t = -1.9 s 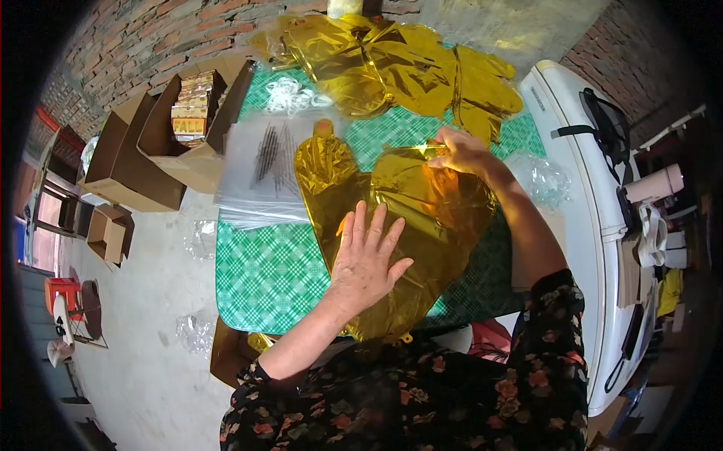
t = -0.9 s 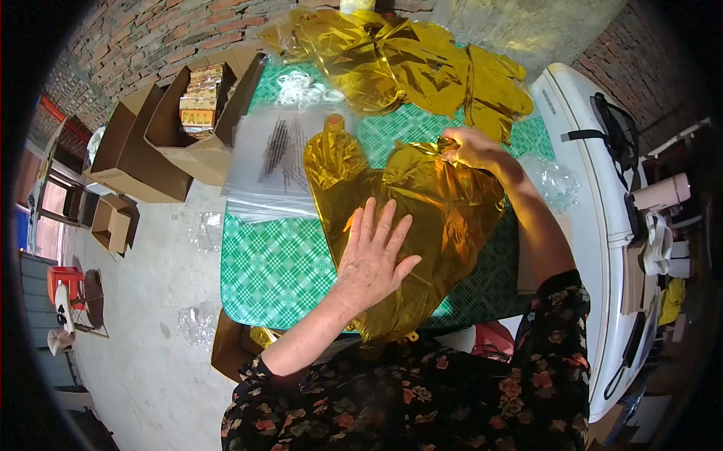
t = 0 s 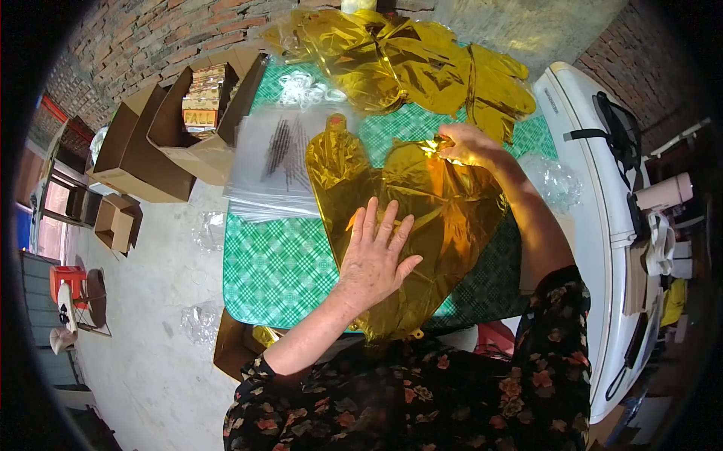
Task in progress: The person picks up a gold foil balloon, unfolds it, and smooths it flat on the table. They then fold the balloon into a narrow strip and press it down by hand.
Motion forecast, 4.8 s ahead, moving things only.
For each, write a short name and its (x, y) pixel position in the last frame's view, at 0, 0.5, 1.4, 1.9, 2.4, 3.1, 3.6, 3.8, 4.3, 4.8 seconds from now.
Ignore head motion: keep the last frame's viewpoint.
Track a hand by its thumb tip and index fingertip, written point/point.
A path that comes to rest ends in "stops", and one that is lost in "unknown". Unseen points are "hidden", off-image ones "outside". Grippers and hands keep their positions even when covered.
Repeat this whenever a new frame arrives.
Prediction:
left hand: (418, 259)/(410, 217) (420, 256)/(412, 211) (437, 193)/(428, 157) (437, 193)/(432, 159) (450, 197)/(444, 163) (453, 198)/(448, 161) (448, 195)/(445, 158) (445, 196)/(442, 159) (439, 195)/(432, 162) (451, 205)/(449, 180)
right hand: (443, 154)/(440, 136) (442, 155)/(437, 133) (455, 154)/(459, 134) (472, 159)/(478, 144) (476, 153)/(475, 138) (465, 129)/(462, 128) (455, 187)/(459, 162) (448, 189)/(452, 162) stops

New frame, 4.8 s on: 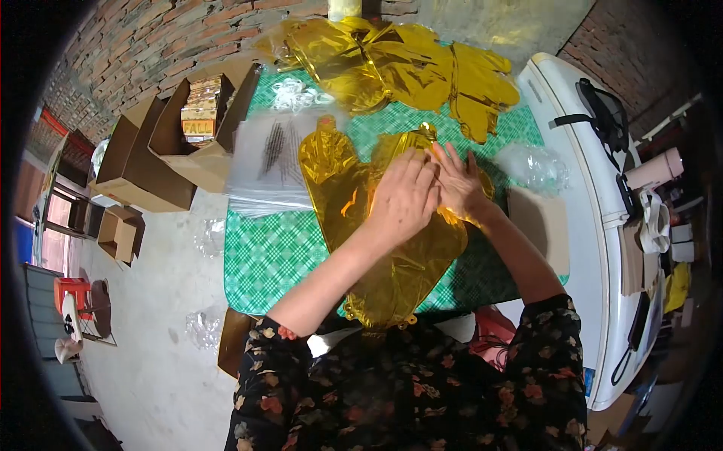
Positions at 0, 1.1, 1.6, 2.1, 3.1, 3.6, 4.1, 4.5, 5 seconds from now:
gold foil balloon: (395, 220) (398, 220) (397, 219) (403, 215) (414, 215) (407, 214) (400, 214) stops
left hand: (434, 190)/(430, 167) (417, 170)/(421, 142) (438, 168)/(446, 145) (434, 166)/(445, 145) (438, 165)/(449, 140) (422, 167)/(434, 141) (396, 192)/(407, 158) (402, 202)/(414, 168) (402, 203)/(411, 170)
right hand: (429, 180)/(432, 154) (412, 223)/(433, 181) (413, 225)/(435, 183) (417, 238)/(435, 193) (491, 182)/(491, 176) (454, 204)/(459, 184) (443, 201)/(451, 174) (434, 204)/(445, 174) (430, 205)/(442, 172)

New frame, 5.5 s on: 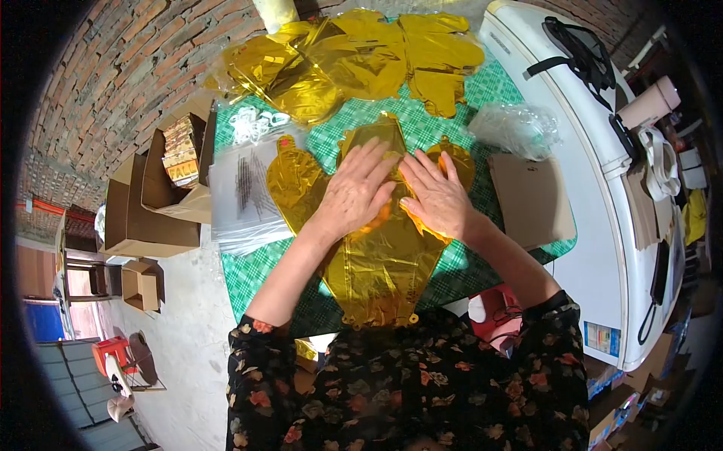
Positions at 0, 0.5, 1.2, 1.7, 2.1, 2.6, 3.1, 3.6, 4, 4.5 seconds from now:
left hand: (390, 185)/(393, 156) (404, 158)/(404, 131) unknown
right hand: (404, 203)/(405, 167) (403, 204)/(405, 166) (457, 164)/(463, 154) (425, 149)/(420, 147) (431, 205)/(433, 179) (405, 223)/(408, 188) (400, 230)/(401, 192) (397, 231)/(398, 192) (398, 231)/(396, 193) (395, 234)/(406, 187)

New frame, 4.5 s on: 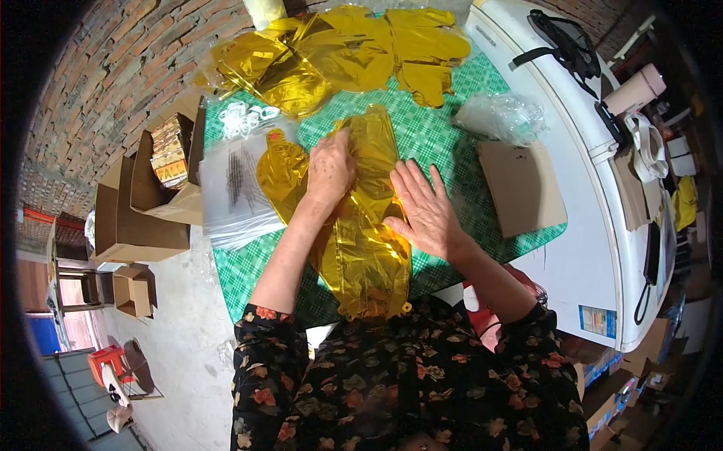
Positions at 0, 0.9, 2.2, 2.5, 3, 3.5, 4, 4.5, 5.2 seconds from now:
gold foil balloon: (358, 211) (356, 216) (360, 223) (360, 226) (357, 225) (359, 224) (358, 222) stops
left hand: (344, 156)/(346, 132) (393, 168)/(394, 141) (388, 164)/(389, 133) (365, 202)/(371, 179) (363, 261)/(366, 243) (365, 262)/(370, 244) (365, 262)/(370, 244) (365, 261)/(370, 244) (409, 263)/(407, 217)
right hand: (389, 221)/(398, 173) (388, 222)/(395, 177) (435, 267)/(426, 251) (431, 269)/(422, 251) (422, 275)/(415, 248) (418, 276)/(412, 248) (414, 277)/(405, 249) (407, 286)/(397, 258) (405, 285)/(403, 264)

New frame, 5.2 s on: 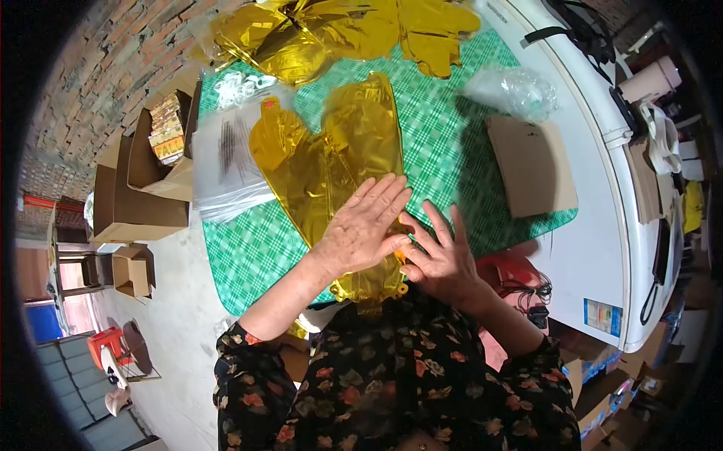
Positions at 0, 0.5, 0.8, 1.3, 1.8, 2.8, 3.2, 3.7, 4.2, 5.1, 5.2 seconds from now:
left hand: (408, 239)/(408, 189) (409, 198)/(397, 154) (410, 177)/(393, 135) (407, 169)/(391, 129) (401, 168)/(386, 129) (313, 183)/(288, 151) (256, 226)/(260, 211) (288, 191)/(293, 181) (305, 158)/(312, 145) (305, 168)/(301, 132) (314, 175)/(314, 139)
right hand: (403, 264)/(402, 240) (402, 266)/(397, 236) (403, 265)/(398, 236) (401, 278)/(396, 247) (406, 173)/(400, 137) (359, 147)/(364, 122) (352, 159)/(360, 126) (352, 161)/(358, 128) (349, 163)/(353, 130) (357, 157)/(363, 129) (357, 157)/(362, 127)

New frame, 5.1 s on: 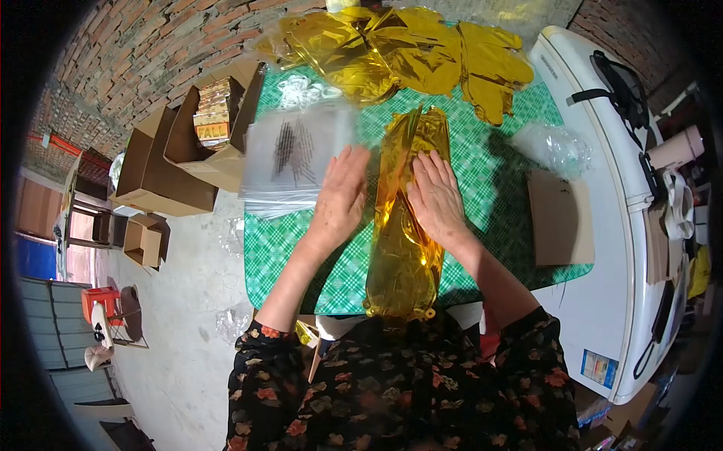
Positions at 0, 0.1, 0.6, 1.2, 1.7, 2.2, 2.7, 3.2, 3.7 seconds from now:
left hand: (364, 186)/(367, 152) (369, 194)/(377, 161) (402, 205)/(398, 169) (413, 210)/(408, 173) (415, 212)/(406, 174) (415, 212)/(408, 171) (415, 216)/(406, 176) (408, 283)/(406, 240) (419, 234)/(417, 189)
right hand: (411, 186)/(420, 160) (411, 185)/(419, 158) (417, 187)/(421, 159) (436, 172)/(451, 143) (423, 174)/(423, 149) (418, 168)/(424, 132) (394, 166)/(386, 139) stops

